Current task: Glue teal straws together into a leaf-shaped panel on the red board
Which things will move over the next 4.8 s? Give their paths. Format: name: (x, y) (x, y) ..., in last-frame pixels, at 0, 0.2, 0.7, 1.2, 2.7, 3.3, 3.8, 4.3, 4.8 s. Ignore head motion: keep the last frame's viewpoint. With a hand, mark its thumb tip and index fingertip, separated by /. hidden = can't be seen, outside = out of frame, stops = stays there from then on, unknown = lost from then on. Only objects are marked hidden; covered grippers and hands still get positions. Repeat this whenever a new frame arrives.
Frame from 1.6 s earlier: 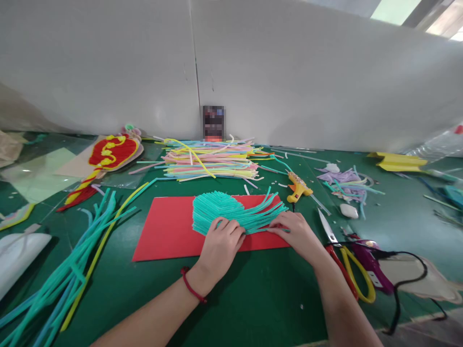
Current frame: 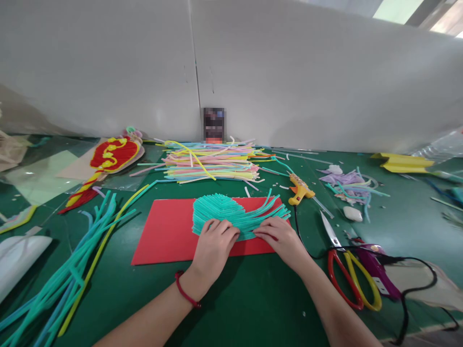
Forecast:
left hand: (238, 232)/(238, 235) (237, 231)/(238, 235) (237, 232)/(238, 235) (240, 237)/(241, 239) (240, 234)/(244, 233) (237, 235)/(237, 224) (226, 226)/(234, 213) (213, 245)/(210, 227) (223, 248)/(210, 230)
right hand: (257, 231)/(252, 233) (258, 232)/(251, 232) (258, 232)/(253, 234) (255, 235)/(251, 234) (262, 225)/(258, 224) (260, 217)/(254, 217) (261, 207)/(254, 207) stops

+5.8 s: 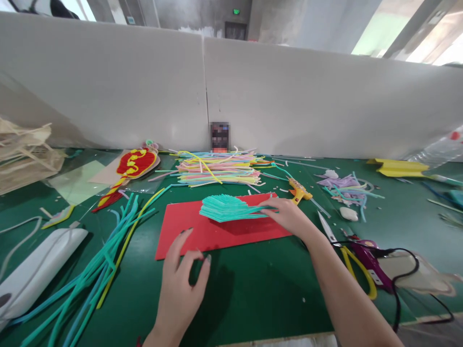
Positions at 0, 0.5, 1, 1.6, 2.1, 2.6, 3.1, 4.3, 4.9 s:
teal pipe-cleaner leaf panel: (231, 207) (232, 207) (232, 208) (233, 205) (238, 201) (245, 198) (243, 196) stops
yellow hot glue gun: (299, 192) (299, 192) (299, 192) (299, 192) (299, 192) (299, 192) (300, 192) (316, 188) (281, 197)
left hand: (204, 258)/(203, 263) (215, 251)/(214, 245) (204, 249)/(208, 229) (225, 224)/(228, 212) (233, 210)/(248, 209) (232, 203)/(246, 202) (230, 200)/(244, 201) (232, 206)/(245, 206) (236, 206)/(249, 203)
right hand: (263, 209)/(256, 209) (265, 211)/(259, 210) (265, 212)/(258, 210) (264, 210)/(258, 210) (266, 212)/(260, 204) (295, 196)/(301, 207) (292, 193)/(292, 195) (299, 193)/(298, 197) (270, 208)/(268, 200)

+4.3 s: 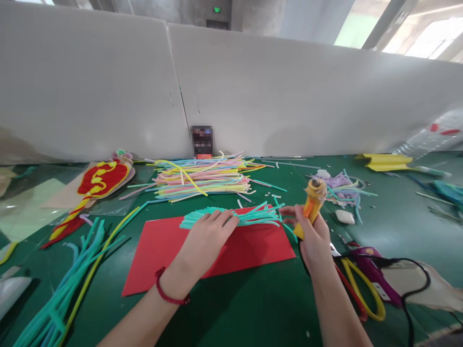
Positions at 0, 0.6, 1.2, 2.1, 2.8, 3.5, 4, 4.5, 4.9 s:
teal pipe-cleaner leaf panel: (228, 215) (229, 215) (227, 214) (225, 209) (224, 209) (224, 208) (224, 208) (223, 205) (221, 204)
yellow hot glue gun: (313, 200) (274, 211) (277, 207) (272, 211) (273, 211) (278, 208) (281, 208) (299, 202) (294, 205)
left hand: (219, 227)/(235, 224) (223, 226)/(238, 221) (219, 223)/(235, 219) (218, 217)/(228, 212) (218, 216)/(228, 212) (217, 215)/(227, 211) (216, 214)/(225, 210) (213, 212)/(224, 209) (210, 211)/(222, 209)
right hand: (295, 207)/(293, 209) (263, 225)/(260, 214) (269, 223)/(268, 215) (265, 228)/(273, 227) (268, 228)/(276, 228) (272, 225)/(279, 226) (274, 225)/(281, 224) (280, 210)/(292, 216) (284, 206)/(283, 211)

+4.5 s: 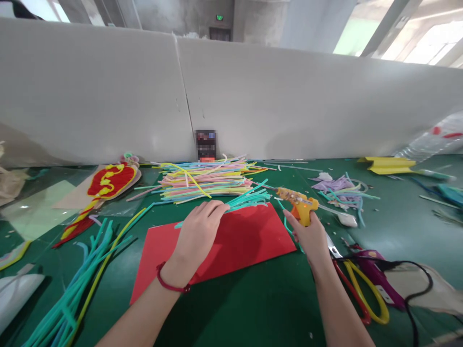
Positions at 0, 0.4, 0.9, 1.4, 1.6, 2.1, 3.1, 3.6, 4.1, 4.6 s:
teal pipe-cleaner leaf panel: (228, 206) (225, 205) (220, 206) (221, 205) (221, 204) (224, 207) (223, 209) (216, 218) (214, 227) (213, 225)
yellow hot glue gun: (302, 204) (298, 207) (287, 197) stops
left hand: (218, 213)/(228, 210) (216, 212)/(226, 210) (214, 213)/(226, 211) (212, 212)/(225, 208) (213, 213)/(226, 209) (216, 214)/(227, 211) (217, 216)/(229, 211) (222, 225)/(234, 219) (235, 249)/(238, 237) (233, 226)/(239, 227)
right hand: (283, 212)/(295, 218) (287, 208)/(286, 213) (284, 196)/(289, 204) (247, 206)/(247, 201) (247, 206)/(246, 205) (251, 207)/(246, 207) (256, 207)/(248, 205) (255, 207)/(248, 207) (252, 217)/(245, 219) (251, 217)/(247, 215)

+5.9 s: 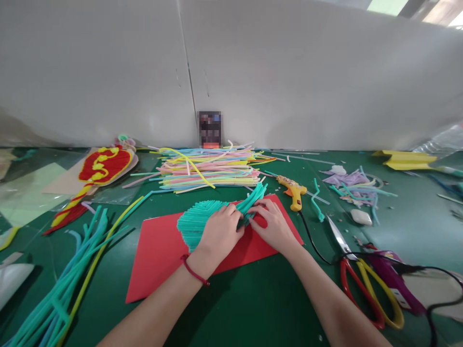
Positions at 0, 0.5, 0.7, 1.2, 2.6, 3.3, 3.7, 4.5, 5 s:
red board: (215, 242) (215, 242) (215, 242) (215, 242) (222, 235) (218, 235) stops
left hand: (240, 225)/(241, 222) (239, 224)/(240, 224) (239, 224)/(240, 224) (237, 213)/(238, 215) (159, 230)/(164, 233) (223, 223)/(213, 242) (232, 222)/(231, 228) (237, 228)/(237, 234) (237, 226)/(237, 233)
right hand: (251, 218)/(248, 213) (251, 219)/(249, 215) (251, 218)/(249, 214) (266, 209)/(256, 208) (281, 228)/(277, 218) (275, 211)/(267, 208) (267, 215)/(259, 208) (266, 222)/(262, 221) (265, 220)/(264, 224)

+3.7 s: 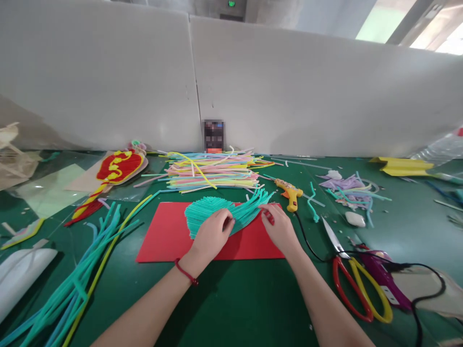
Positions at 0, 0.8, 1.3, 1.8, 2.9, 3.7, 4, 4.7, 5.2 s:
left hand: (232, 220)/(231, 225) (237, 225)/(236, 231) (236, 223)/(236, 230) (236, 226)/(236, 230) (239, 228)/(239, 230) (240, 228)/(242, 226) (239, 228)/(243, 225) (243, 223)/(245, 225) (232, 205)/(237, 200)
right hand: (265, 214)/(257, 208) (264, 221)/(260, 220) (263, 219)/(262, 223) (273, 214)/(273, 209) (254, 224)/(250, 221) (254, 221)/(251, 219) (253, 221)/(250, 216) (243, 224)/(241, 216) (272, 185)/(270, 195)

